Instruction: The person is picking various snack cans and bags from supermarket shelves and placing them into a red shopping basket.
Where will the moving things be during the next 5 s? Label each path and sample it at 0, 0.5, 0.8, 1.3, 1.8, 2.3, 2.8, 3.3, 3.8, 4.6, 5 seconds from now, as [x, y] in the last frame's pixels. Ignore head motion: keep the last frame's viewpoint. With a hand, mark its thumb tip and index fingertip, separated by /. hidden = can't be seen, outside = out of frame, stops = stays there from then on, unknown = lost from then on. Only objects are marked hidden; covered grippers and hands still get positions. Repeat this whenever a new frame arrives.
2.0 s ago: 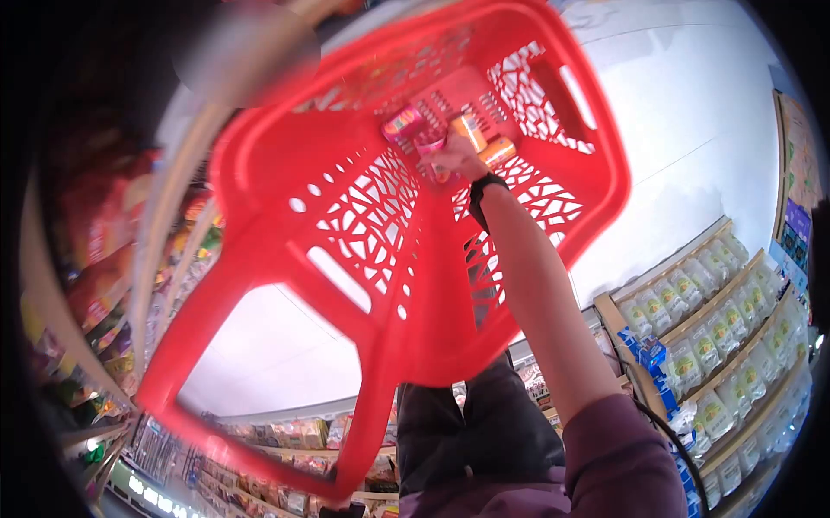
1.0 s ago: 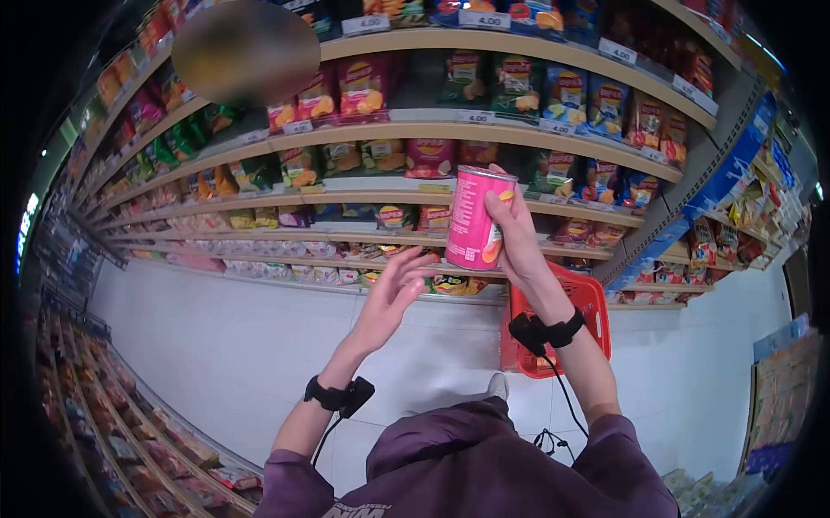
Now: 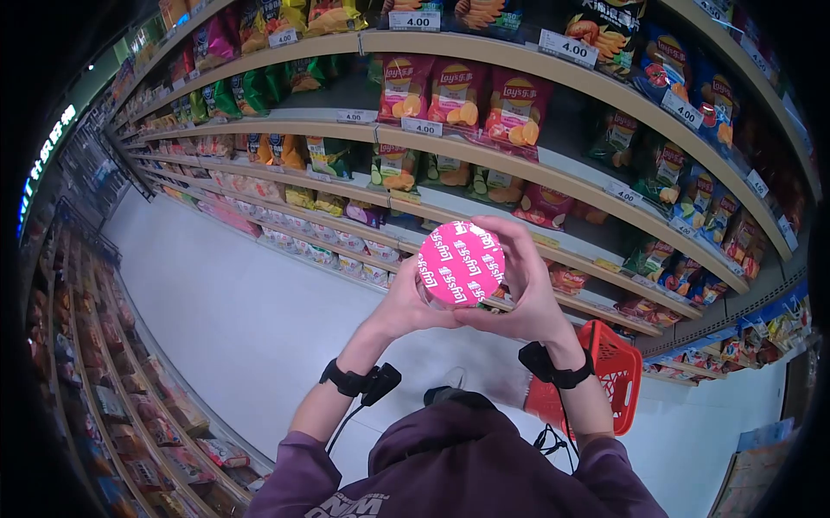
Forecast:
short pink Lay's chip can: [462, 264] [474, 175] [460, 152] [431, 147] [410, 140] [396, 165] [401, 178] [389, 173] [380, 162] [360, 54] [357, 57]
left hand: [463, 321]/[463, 257] [459, 158]/[483, 169] [463, 148]/[449, 131] [434, 167]/[408, 106] [399, 168]/[380, 109] [363, 157]/[387, 147] [370, 143]/[403, 163] [378, 186]/[387, 138] [380, 182]/[356, 135] [306, 63]/[345, 56] [302, 60]/[356, 60]
right hand: [461, 322]/[475, 219] [496, 143]/[492, 137] [466, 150]/[491, 113] [424, 132]/[458, 121] [389, 129]/[442, 100] [379, 141]/[409, 126] [409, 136]/[411, 150] [363, 152]/[403, 115] [354, 153]/[414, 121] [349, 12]/[361, 13] [317, 26]/[346, 15]

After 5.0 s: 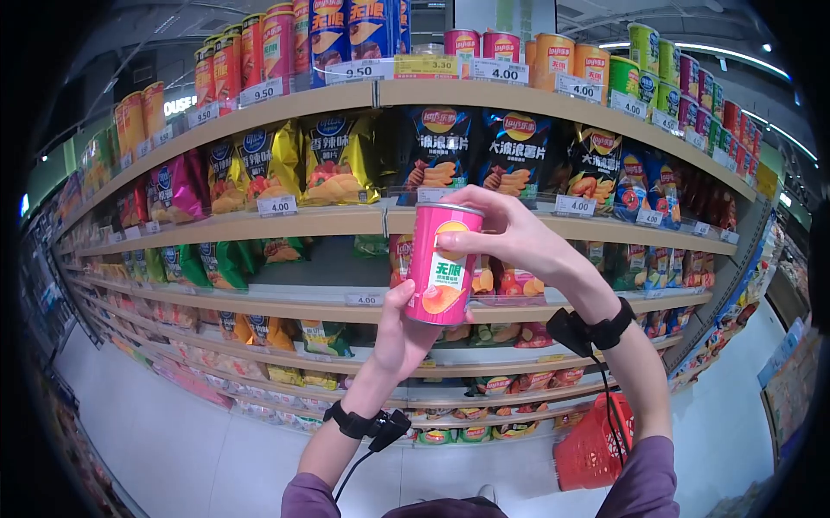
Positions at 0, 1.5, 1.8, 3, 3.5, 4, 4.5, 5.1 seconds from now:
short pink Lay's chip can: [444, 263] [464, 44] [465, 44] [463, 48] [463, 48] [463, 48] hidden hidden
red plastic shopping basket: [595, 447] [595, 447] [595, 447] [595, 447] [595, 447] [595, 447] [595, 447] [666, 434]
left hand: [402, 274]/[448, 268] [401, 320]/[412, 323] [402, 324]/[414, 329] [409, 449]/[407, 445] unknown
right hand: [446, 242]/[442, 215] [450, 44]/[473, 23] [452, 42]/[474, 25] [460, 337]/[459, 326] unknown

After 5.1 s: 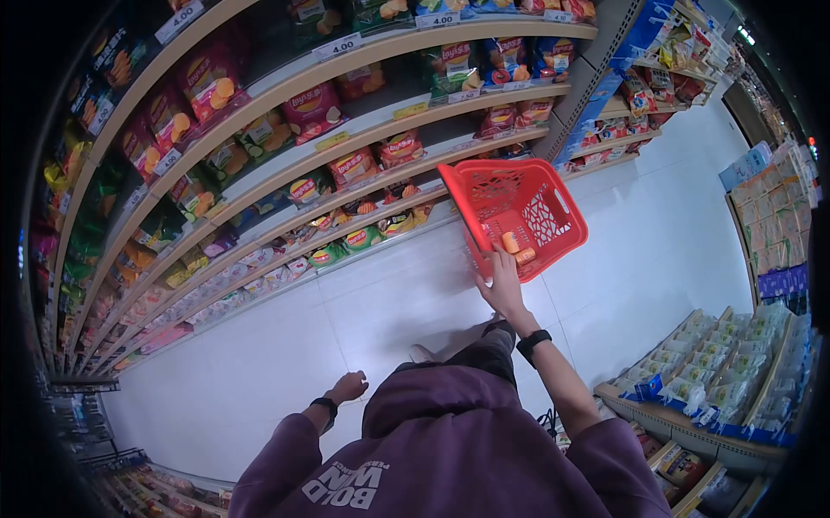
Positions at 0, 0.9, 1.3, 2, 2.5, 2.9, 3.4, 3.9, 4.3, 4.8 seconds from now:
short pink Lay's chip can: hidden [483, 218] [475, 234] [524, 198] [550, 164] [426, 213] [238, 341] [191, 309] [165, 233] [184, 180]
red plastic shopping basket: [519, 220] [497, 248] [477, 245] [511, 223] [513, 214] stops
left hand: [368, 385]/[363, 379] [490, 226]/[475, 236] [482, 219]/[460, 237] [475, 234]/[473, 253] [530, 224]/[504, 194] [456, 244]/[403, 216] [225, 368]/[223, 334] [182, 334]/[167, 307] [176, 266]/[138, 236] [183, 192]/[156, 174]
right hand: [479, 274]/[489, 252] [500, 226]/[508, 233] [473, 231]/[479, 241] [524, 194]/[522, 197] [549, 177]/[551, 148] [433, 239]/[430, 161] [215, 338]/[204, 296] [174, 315]/[165, 267] [163, 266]/[145, 202] [172, 175]/[184, 140]

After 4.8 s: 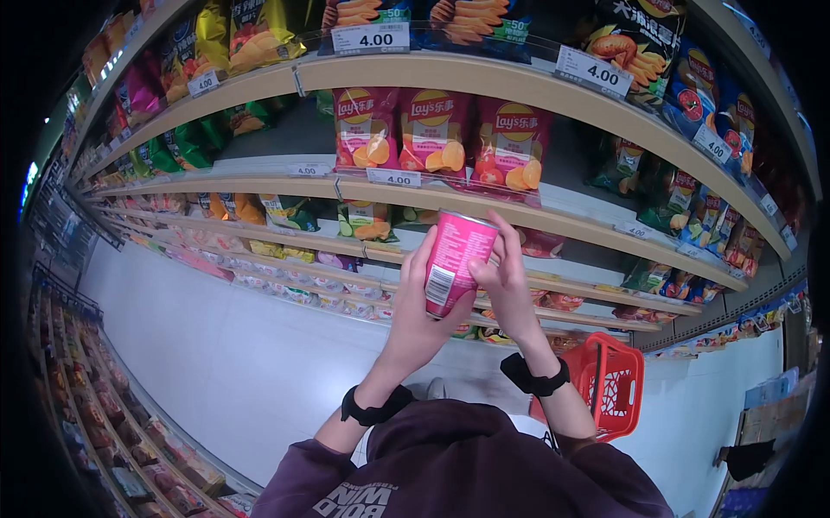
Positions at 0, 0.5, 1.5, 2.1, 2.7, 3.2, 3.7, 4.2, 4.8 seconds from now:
short pink Lay's chip can: [458, 264] [481, 259] [469, 271] [475, 271] [475, 265] [461, 253] [443, 218] hidden hidden
left hand: [473, 301]/[436, 232] [503, 296]/[462, 223] [451, 243]/[488, 259] [472, 268]/[462, 252] [490, 299]/[457, 234] [484, 281]/[449, 232] [448, 232]/[417, 185] [416, 263]/[422, 237] [391, 329]/[404, 322]
right hand: [469, 263]/[486, 215] [482, 260]/[515, 200] [489, 234]/[476, 234] [493, 238]/[477, 234] [481, 255]/[493, 213] [470, 255]/[483, 216] [433, 220]/[443, 159] unknown

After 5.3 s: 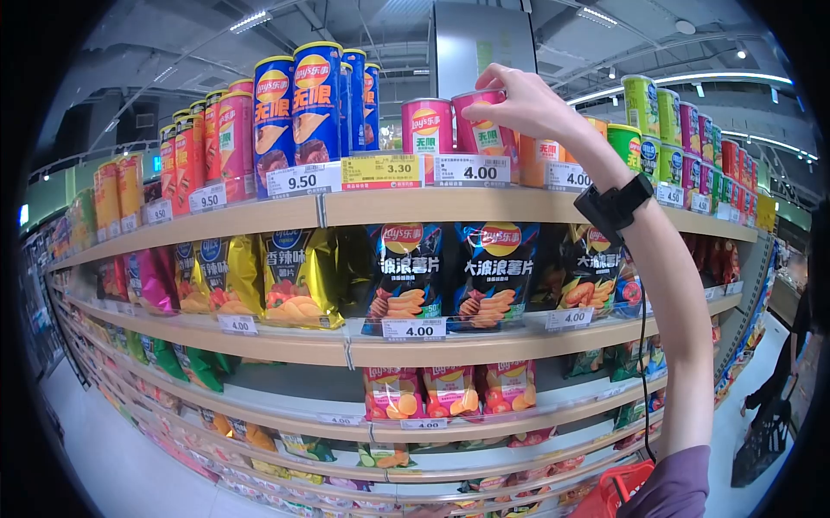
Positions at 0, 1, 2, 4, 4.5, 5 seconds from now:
red plastic shopping basket: [619, 492] [619, 492] [619, 492] hidden hidden [609, 513]
right hand: [467, 114]/[484, 90] [464, 100]/[474, 88] [412, 118]/[418, 96] unknown

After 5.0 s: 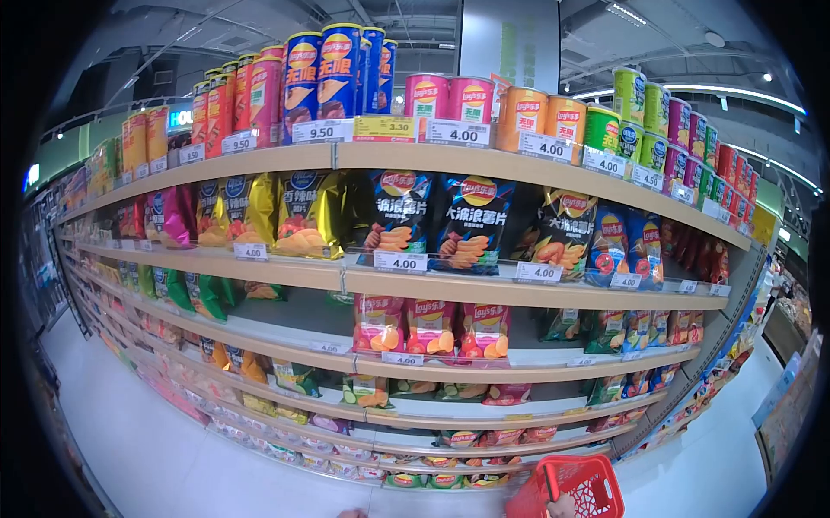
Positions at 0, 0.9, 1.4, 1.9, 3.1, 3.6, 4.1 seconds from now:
red plastic shopping basket: [571, 490] [547, 509] [547, 509] [547, 509] hidden [537, 512] [504, 513]
left hand: outside/[363, 517] [368, 91]/[378, 108] [397, 73]/[397, 98] [405, 71]/[416, 102] unknown
right hand: [549, 504]/[556, 505] [510, 111]/[499, 110] [489, 97]/[484, 113] [491, 97]/[485, 119] unknown

